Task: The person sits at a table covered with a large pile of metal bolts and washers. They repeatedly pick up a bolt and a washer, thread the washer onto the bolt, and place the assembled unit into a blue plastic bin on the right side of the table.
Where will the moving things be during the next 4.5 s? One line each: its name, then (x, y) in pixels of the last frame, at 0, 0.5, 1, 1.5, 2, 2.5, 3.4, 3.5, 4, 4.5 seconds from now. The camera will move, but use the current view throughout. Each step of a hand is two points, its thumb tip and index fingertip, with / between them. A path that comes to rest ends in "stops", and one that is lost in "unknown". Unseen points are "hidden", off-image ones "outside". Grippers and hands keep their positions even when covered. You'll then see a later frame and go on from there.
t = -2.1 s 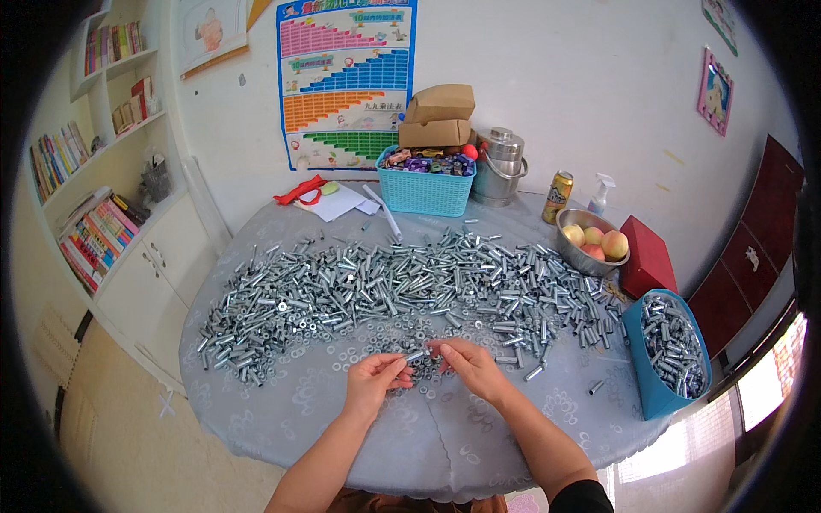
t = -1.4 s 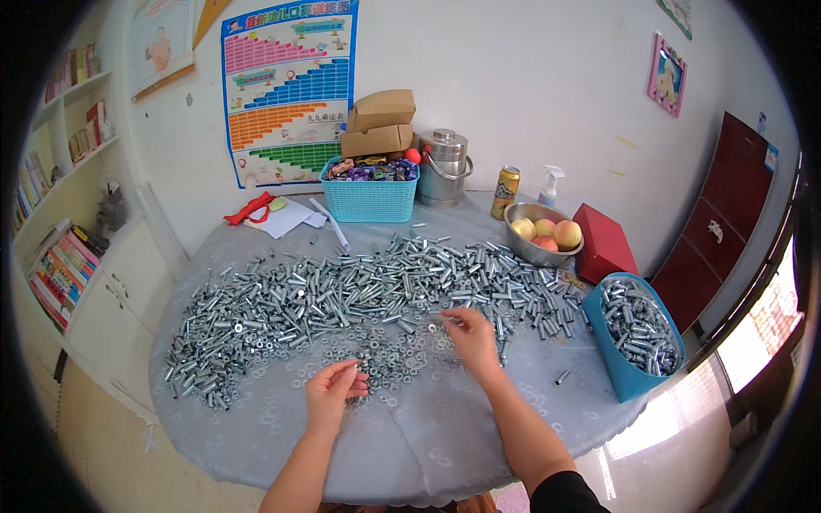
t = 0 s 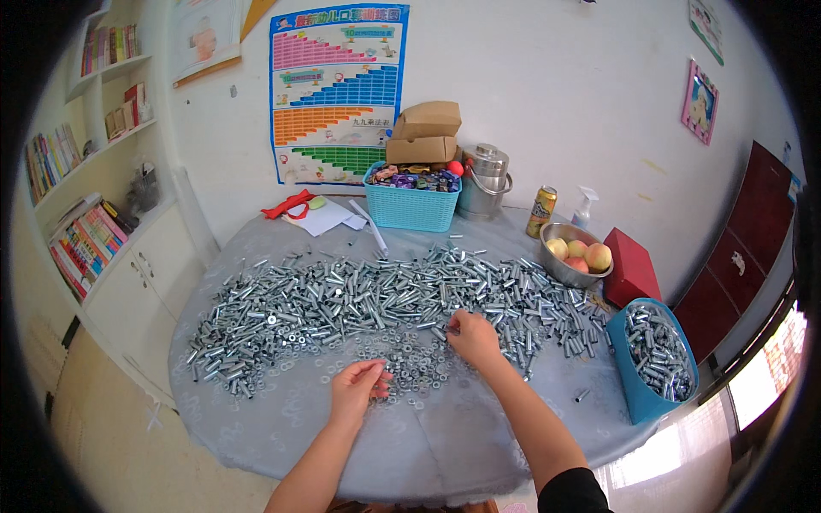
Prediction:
metal bolt sleeve: (452, 330) (450, 334) (431, 351) (419, 359) (412, 373) (396, 366) (399, 365) (395, 365) (397, 365) (404, 372)
right hand: (451, 334)/(457, 326) (448, 344)/(455, 336) (429, 362)/(430, 353) (426, 365)/(427, 353) (416, 379)/(417, 368) (424, 380)/(430, 374) (415, 380)/(414, 370) (415, 387)/(414, 376) (422, 370)/(423, 365) (418, 372)/(419, 357)

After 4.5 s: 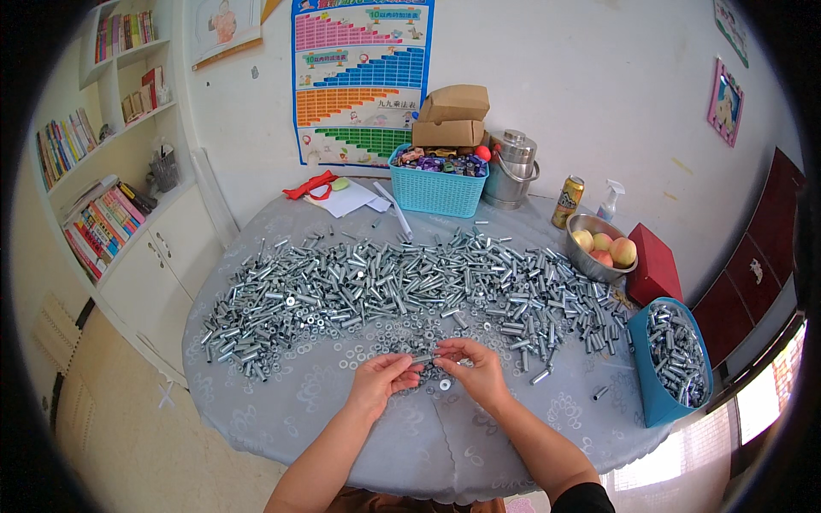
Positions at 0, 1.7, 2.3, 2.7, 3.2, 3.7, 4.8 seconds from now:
steel bolt: (422, 359) (405, 360) (405, 362) (425, 358) (509, 321) hidden hidden
metal bolt sleeve: (423, 359) (407, 360) (407, 362) (427, 357) (509, 321) hidden hidden
steel bolt with sleeve: hidden hidden hidden hidden hidden (459, 316) (421, 334)
left hand: (405, 358)/(410, 358) (391, 354)/(396, 351) (394, 356)/(397, 353) (407, 361)/(409, 355) (387, 346)/(392, 343) (386, 345)/(391, 343) (403, 349)/(404, 345)
right hand: (439, 360)/(440, 345) (435, 357)/(429, 349) (433, 357)/(430, 352) (437, 357)/(435, 350) (513, 328)/(512, 324) (462, 324)/(467, 318) (432, 339)/(433, 330)

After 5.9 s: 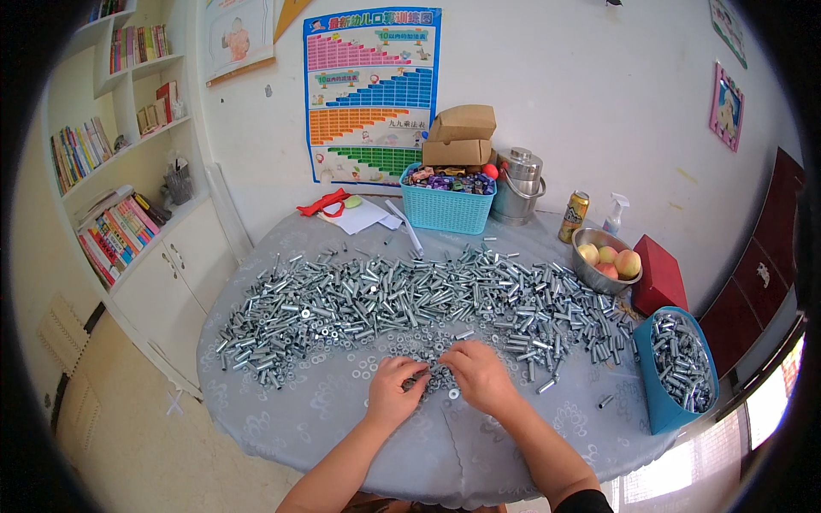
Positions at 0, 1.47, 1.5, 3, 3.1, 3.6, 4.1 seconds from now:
flat metal washer: (453, 394) (438, 375) (437, 375) hidden hidden hidden hidden
left hand: (427, 378)/(425, 367) (411, 364)/(409, 362) (410, 364)/(409, 363) (404, 361)/(406, 361) stops
right hand: (450, 365)/(445, 358) (443, 377)/(440, 382) (442, 377)/(439, 382) (447, 363)/(446, 359) (447, 362)/(446, 357) (429, 389)/(428, 375) (444, 363)/(443, 354)

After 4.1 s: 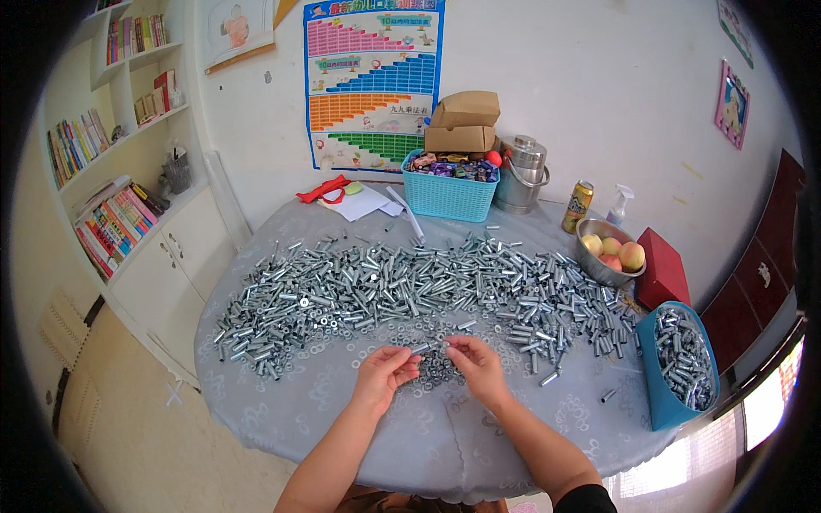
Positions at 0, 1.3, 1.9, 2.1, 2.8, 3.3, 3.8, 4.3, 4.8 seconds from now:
metal bolt sleeve: hidden hidden hidden hidden hidden (426, 310) (442, 317) (461, 346) (440, 366)
left hand: (404, 352)/(407, 352) (407, 352)/(410, 354) (413, 354)/(414, 354) (416, 357)/(417, 357) (418, 357)/(419, 351) (415, 356)/(416, 351) (388, 328)/(389, 320) (395, 319)/(394, 313) (409, 363)/(410, 360)
right hand: (446, 354)/(445, 345) (451, 352)/(443, 362) (456, 350)/(445, 348) (449, 354)/(441, 348) (515, 315)/(515, 307) (424, 316)/(427, 306) (440, 321)/(445, 314) (466, 349)/(461, 338) (444, 372)/(441, 358)

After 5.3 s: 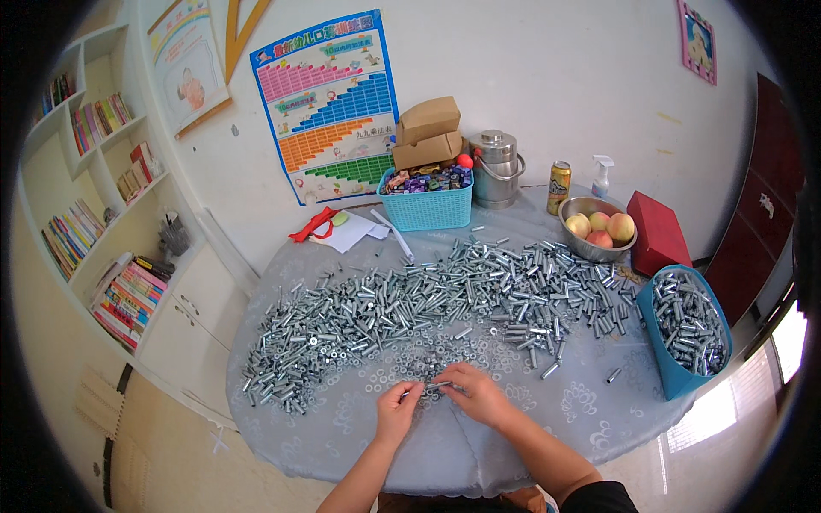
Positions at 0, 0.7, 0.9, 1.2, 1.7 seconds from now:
metal bolt sleeve: (440, 383) (440, 393) (438, 393) (436, 396) (494, 357)
right hand: (445, 389)/(439, 379) (441, 399)/(438, 389) (439, 399)/(436, 389) (432, 404)/(431, 392) (494, 361)/(495, 354)

